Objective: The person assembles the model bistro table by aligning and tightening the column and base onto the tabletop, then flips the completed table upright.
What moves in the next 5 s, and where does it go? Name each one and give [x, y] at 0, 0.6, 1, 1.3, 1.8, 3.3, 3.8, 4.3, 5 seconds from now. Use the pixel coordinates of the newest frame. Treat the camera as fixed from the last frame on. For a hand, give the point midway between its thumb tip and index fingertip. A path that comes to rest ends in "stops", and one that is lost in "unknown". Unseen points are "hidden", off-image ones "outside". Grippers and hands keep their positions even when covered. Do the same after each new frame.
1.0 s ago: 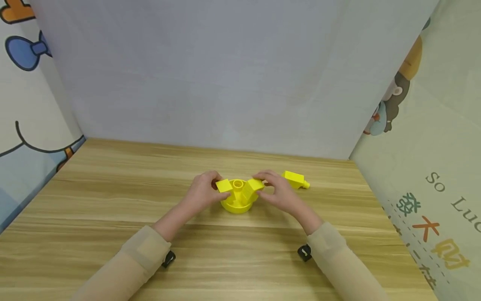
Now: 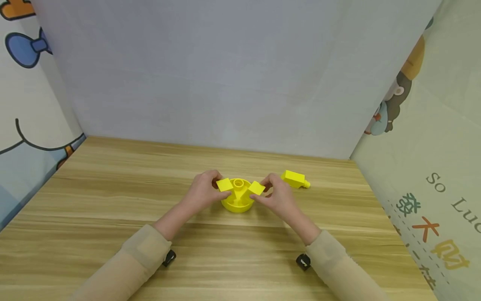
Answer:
yellow square table leg: [254, 191] [253, 193] [252, 193] [253, 193] [250, 200] [241, 205] stops
yellow square table leg: [295, 180] [295, 180] [295, 180] [295, 180] [288, 179] [290, 177] [293, 171] [286, 169] [270, 178]
right hand: [252, 189] [250, 188] [250, 189] [256, 185] [276, 177] [283, 172] [286, 166] [282, 165] [268, 173]

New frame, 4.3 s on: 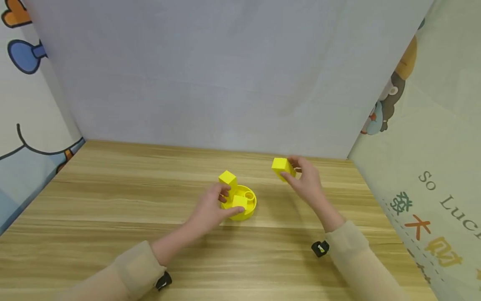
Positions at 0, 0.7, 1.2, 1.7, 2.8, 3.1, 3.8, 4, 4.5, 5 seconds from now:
yellow square table leg: [228, 181] [229, 180] [232, 173] [235, 170] [239, 168] [240, 168] [240, 168] [240, 168] [240, 168] [241, 172]
yellow square table leg: [240, 204] [239, 203] [231, 195] [228, 191] [225, 184] [225, 184] [225, 184] [224, 185] [225, 184] [227, 187]
yellow square table leg: [283, 169] [268, 178] [252, 178] [246, 181] [242, 182] [242, 183] [246, 182] [244, 181] [244, 182] [247, 187]
left hand: [235, 197] [239, 199] [232, 191] [228, 184] [223, 179] [224, 180] [223, 181] [223, 181] [223, 181] [225, 184]
right hand: [279, 165] [266, 173] [253, 175] [248, 177] [243, 182] [244, 183] [244, 180] [243, 175] [241, 176] [241, 180]

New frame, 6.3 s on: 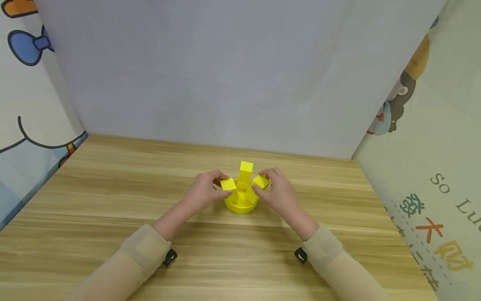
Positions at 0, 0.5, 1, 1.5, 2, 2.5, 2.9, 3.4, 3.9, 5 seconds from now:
yellow round tabletop: [242, 199] [242, 199] [241, 199] [241, 199] [242, 199] [243, 200] [246, 206] [249, 210] [249, 210] [242, 199]
yellow square table leg: [246, 172] [246, 172] [245, 172] [246, 172] [246, 172] [248, 173] [250, 177] [252, 181] [252, 181] [247, 170]
yellow square table leg: [230, 188] [230, 187] [230, 188] [230, 188] [230, 188] [232, 189] [234, 194] [237, 198] [237, 198] [231, 187]
yellow square table leg: [259, 186] [256, 187] [255, 190] [258, 188] [258, 188] [259, 195] [263, 200] [264, 203] [261, 203] [251, 190]
left hand: [228, 184] [228, 184] [228, 184] [229, 184] [228, 184] [230, 184] [233, 190] [235, 194] [235, 194] [229, 183]
right hand: [252, 179] [251, 178] [249, 181] [249, 184] [248, 182] [256, 188] [261, 194] [260, 200] [256, 201] [247, 186]

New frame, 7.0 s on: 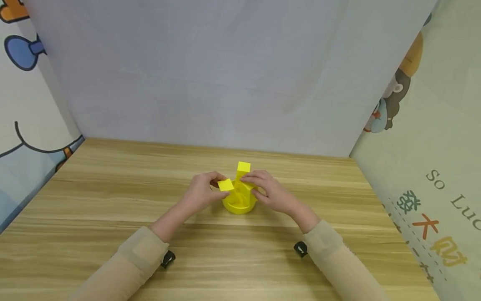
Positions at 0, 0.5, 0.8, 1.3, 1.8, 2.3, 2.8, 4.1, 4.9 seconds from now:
yellow square table leg: [228, 188] [228, 188] [228, 189] [228, 189] [228, 188] [226, 184] [226, 185] [230, 193] [234, 179]
yellow square table leg: [248, 188] [253, 185] [255, 186] [254, 187] [253, 190] [254, 187] [253, 189] [257, 198] [259, 181]
right hand: [243, 184] [245, 181] [248, 182] [247, 182] [250, 184] [249, 183] [248, 185] [254, 195] [253, 198]

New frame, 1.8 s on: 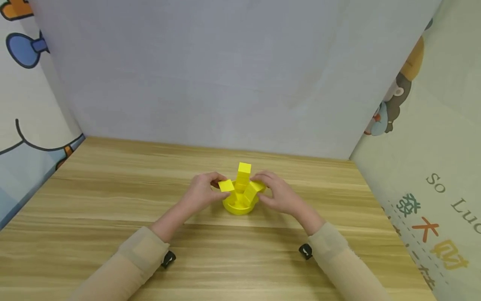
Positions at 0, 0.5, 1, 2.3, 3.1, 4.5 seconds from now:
yellow round tabletop: [240, 201] [238, 197] [237, 196] [243, 205] [244, 197] [253, 203]
yellow square table leg: [228, 189] [227, 185] [227, 185] [231, 194] [235, 180] [248, 174]
yellow square table leg: [253, 191] [255, 188] [254, 190] [258, 199] [260, 182] [272, 182]
left hand: [227, 185] [225, 181] [225, 181] [230, 191] [236, 173] [237, 184]
right hand: [251, 185] [250, 184] [249, 186] [254, 196] [254, 199] [262, 197]

